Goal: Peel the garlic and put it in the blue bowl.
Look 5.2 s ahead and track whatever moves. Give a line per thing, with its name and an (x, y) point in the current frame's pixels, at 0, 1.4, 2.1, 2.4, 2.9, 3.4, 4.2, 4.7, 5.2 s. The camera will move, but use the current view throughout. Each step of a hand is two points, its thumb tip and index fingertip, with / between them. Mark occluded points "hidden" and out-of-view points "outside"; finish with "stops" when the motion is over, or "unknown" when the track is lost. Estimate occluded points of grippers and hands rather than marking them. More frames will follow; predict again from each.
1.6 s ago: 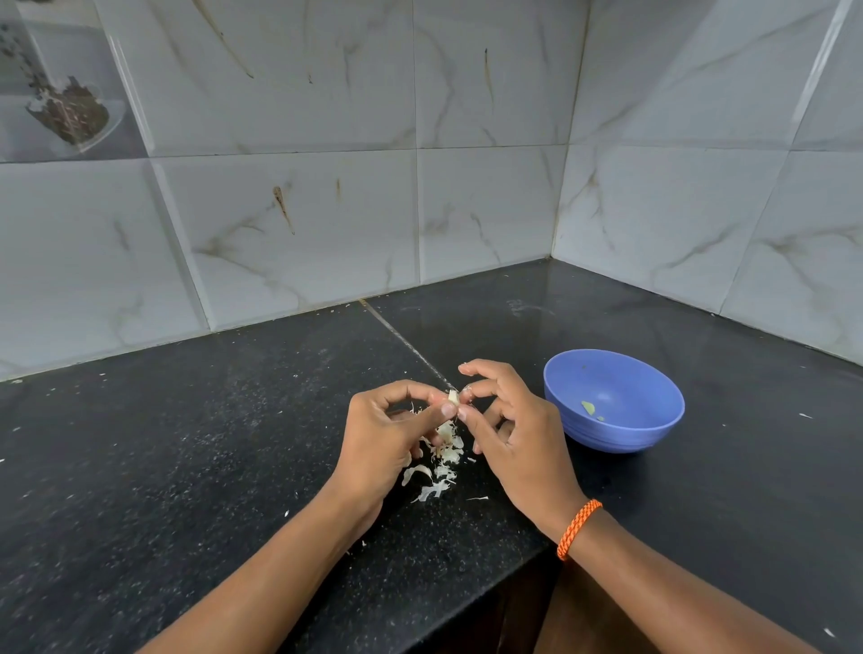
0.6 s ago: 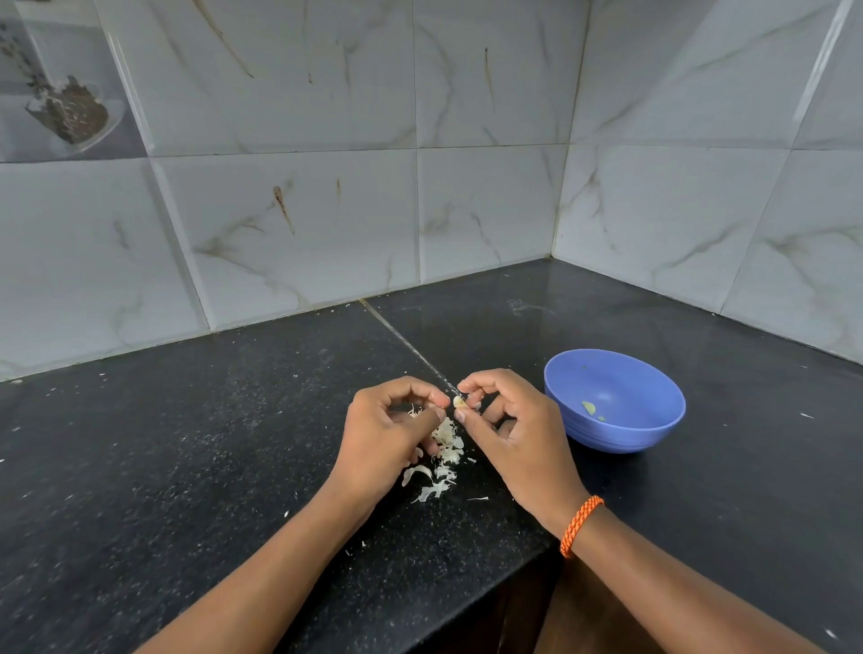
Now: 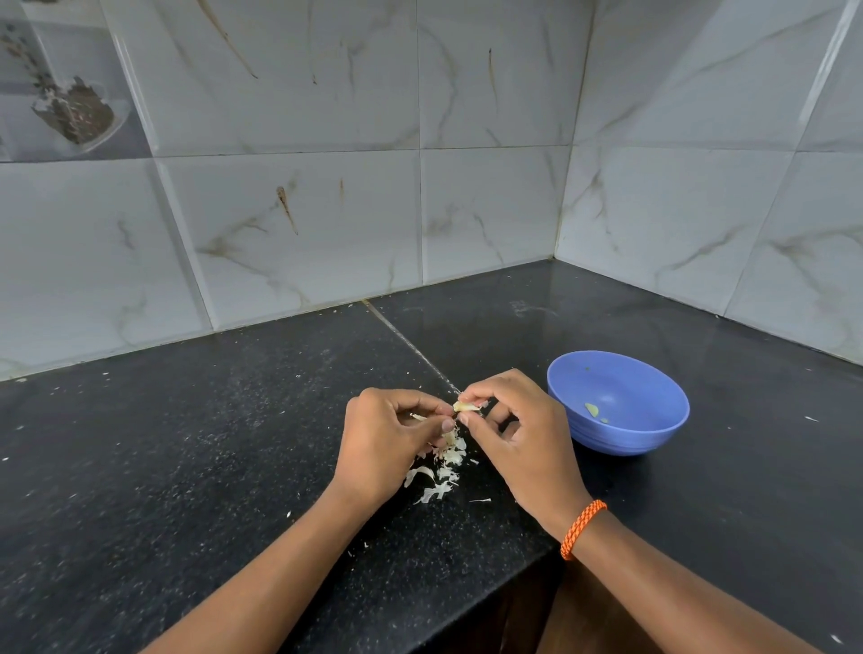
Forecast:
plump garlic clove: (467, 406) (461, 414) (464, 412) (466, 415) (439, 395) (442, 403) (435, 400) stops
left hand: (445, 418)/(449, 416) (460, 416)/(460, 405) (456, 409)/(477, 413) (458, 412)/(480, 409) (434, 399)/(435, 380) (439, 406)/(440, 395) (427, 402)/(434, 392) stops
right hand: (467, 415)/(465, 403) (463, 416)/(473, 427) (462, 414)/(474, 426) (470, 405)/(476, 418) (479, 404)/(468, 392) (457, 413)/(470, 417) (459, 426)/(452, 389) (458, 407)/(462, 410) (459, 411)/(457, 410)

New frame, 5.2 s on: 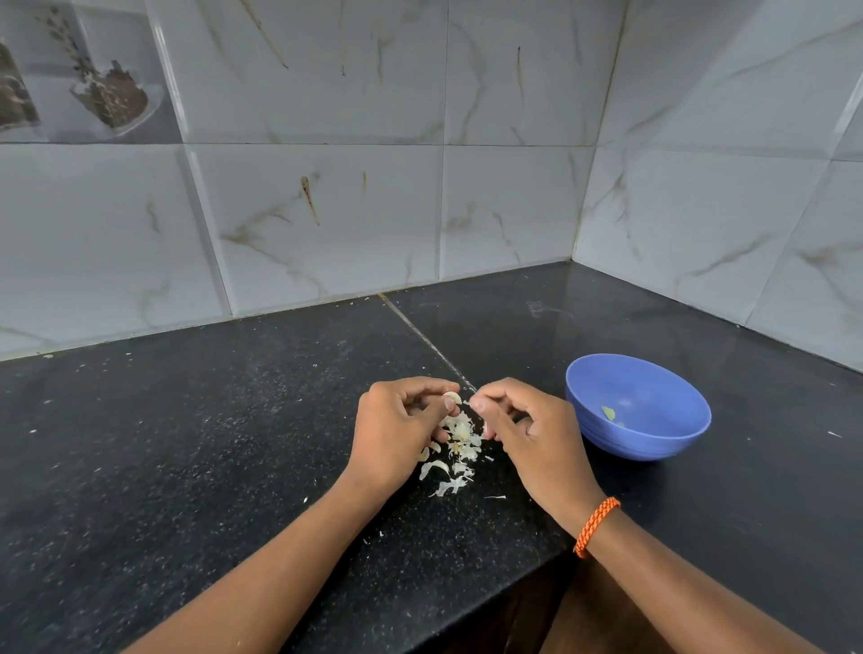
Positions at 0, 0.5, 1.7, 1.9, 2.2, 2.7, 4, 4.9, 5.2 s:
plump garlic clove: (452, 398) (458, 400) (478, 404) (472, 398) (474, 399) (483, 394) (471, 400) (506, 392) (510, 389)
left hand: (446, 398)/(453, 388) (461, 404)/(457, 381) (466, 396)/(470, 402) (467, 395)/(467, 401) (465, 395)/(463, 402) (439, 402)/(453, 390) (463, 400)/(465, 393) (445, 401)/(460, 390) (453, 396)/(461, 367)
right hand: (477, 407)/(476, 406) (482, 420)/(468, 380) (490, 399)/(487, 396) (479, 404)/(477, 390) (480, 407)/(478, 389) (496, 397)/(482, 386) (483, 407)/(481, 396) (514, 398)/(512, 406) (519, 393)/(515, 404)

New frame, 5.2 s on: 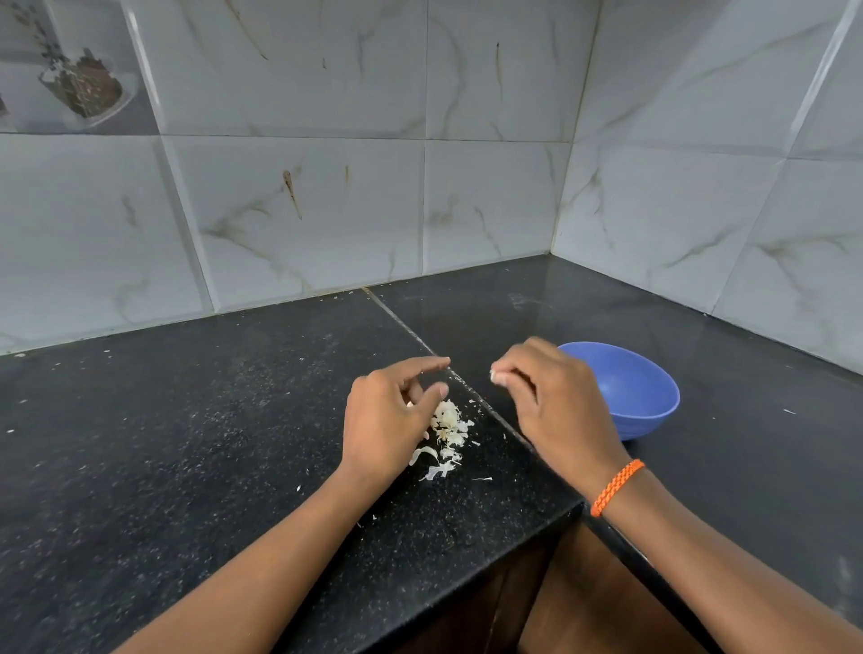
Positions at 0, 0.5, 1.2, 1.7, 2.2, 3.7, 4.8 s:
plump garlic clove: (495, 376) (474, 402) (468, 395) (460, 386) (462, 391) (448, 385) (454, 386)
left hand: (441, 384)/(448, 356) (452, 402)/(461, 379) (468, 405)/(472, 384) (453, 389)/(465, 375) (454, 395)/(459, 383) (441, 376)/(456, 381) (450, 386)/(452, 383)
right hand: (504, 379)/(500, 390) (483, 394)/(471, 398) (485, 388)/(479, 374) (485, 394)/(473, 376) (475, 392)/(472, 384) (479, 394)/(466, 393) (471, 401)/(462, 376)

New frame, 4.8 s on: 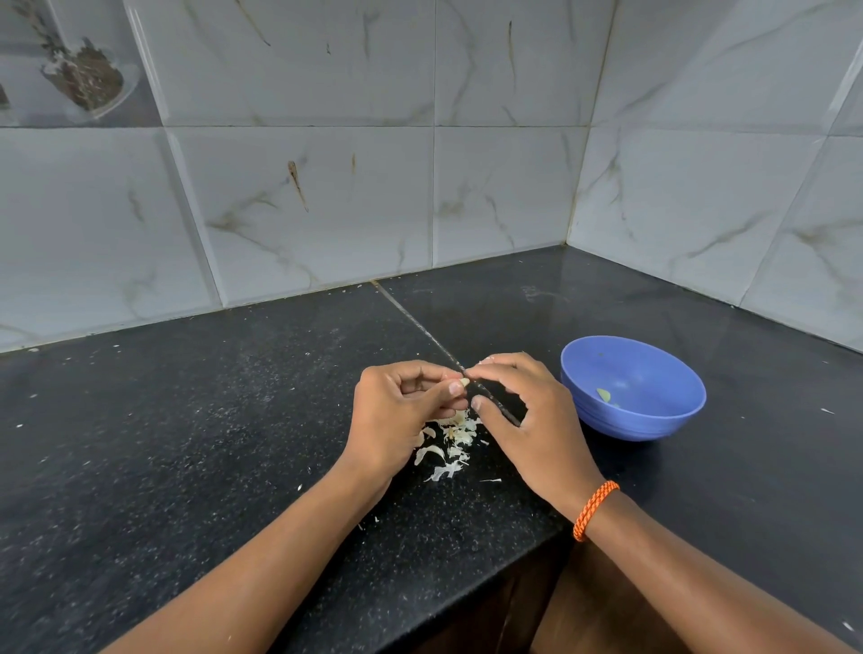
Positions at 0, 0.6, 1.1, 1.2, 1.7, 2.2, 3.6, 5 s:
plump garlic clove: (461, 383) (472, 391) (472, 387) (472, 387) (474, 392) (581, 354) hidden hidden
small slender garlic clove: hidden hidden hidden hidden hidden hidden (460, 397) (448, 379)
left hand: (457, 383)/(459, 380) (462, 389)/(464, 385) (459, 388)/(460, 376) (455, 387)/(457, 375) (445, 387)/(463, 382) (449, 390)/(454, 385) (457, 392)/(456, 393) (441, 370)/(440, 377)
right hand: (479, 399)/(469, 373) (480, 391)/(482, 388) (483, 388)/(480, 383) (483, 388)/(480, 383) (483, 387)/(481, 391) (596, 351)/(589, 358) (455, 398)/(460, 381) (472, 386)/(458, 380)

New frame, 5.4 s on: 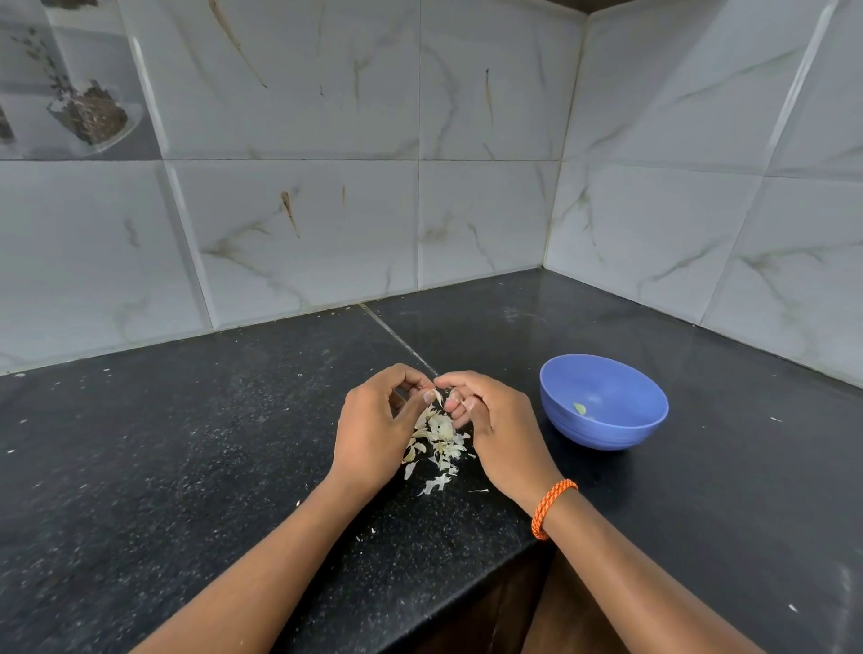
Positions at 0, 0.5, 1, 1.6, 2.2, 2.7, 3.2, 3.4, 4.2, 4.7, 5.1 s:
small slender garlic clove: (438, 396) (438, 397) (439, 396) (445, 397) (445, 402) (435, 398) (436, 399) (441, 399) (458, 406) (468, 411) (463, 413)
left hand: (430, 390)/(431, 397) (431, 391)/(433, 396) (435, 392)/(435, 393) (435, 397)/(432, 397) (439, 400)/(438, 398) (428, 395)/(428, 393) (430, 396)/(429, 392) (434, 397)/(433, 395) (428, 405)/(444, 395) (454, 423)/(462, 407) (463, 417)/(453, 418)
right hand: (476, 401)/(439, 382) (464, 385)/(453, 386) (458, 405)/(444, 366) (460, 389)/(454, 362) (458, 396)/(451, 368) (464, 387)/(455, 356) (474, 399)/(446, 368) (451, 410)/(438, 379) (478, 416)/(473, 429) (478, 402)/(471, 412) (476, 408)/(463, 407)

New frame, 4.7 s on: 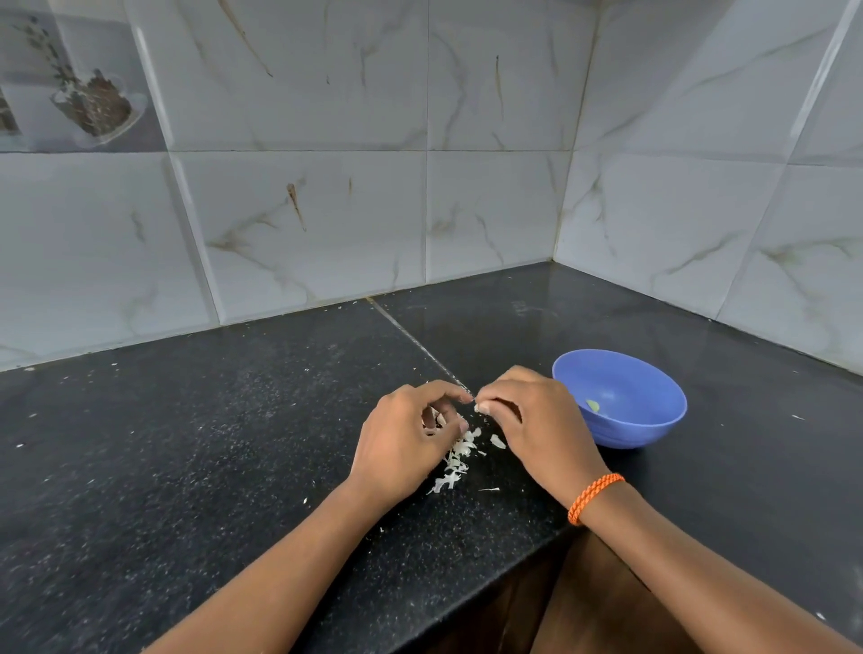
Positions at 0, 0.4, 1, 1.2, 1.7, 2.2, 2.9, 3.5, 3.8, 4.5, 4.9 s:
left hand: (464, 420)/(472, 403) (474, 414)/(462, 415) (464, 401)/(465, 405) (464, 402)/(465, 403) (464, 401)/(480, 404) (455, 398)/(464, 401) (465, 402)/(467, 401) (451, 398)/(459, 401) (453, 405)/(458, 408) (460, 404)/(459, 413) (453, 395)/(460, 403)
right hand: (488, 399)/(482, 408) (487, 404)/(473, 403) (484, 400)/(479, 401) (482, 399)/(479, 401) (485, 402)/(477, 408) (489, 395)/(474, 382) (481, 402)/(477, 385) (471, 409)/(464, 392) (470, 408)/(465, 380) (471, 412)/(466, 394) (478, 402)/(473, 386)

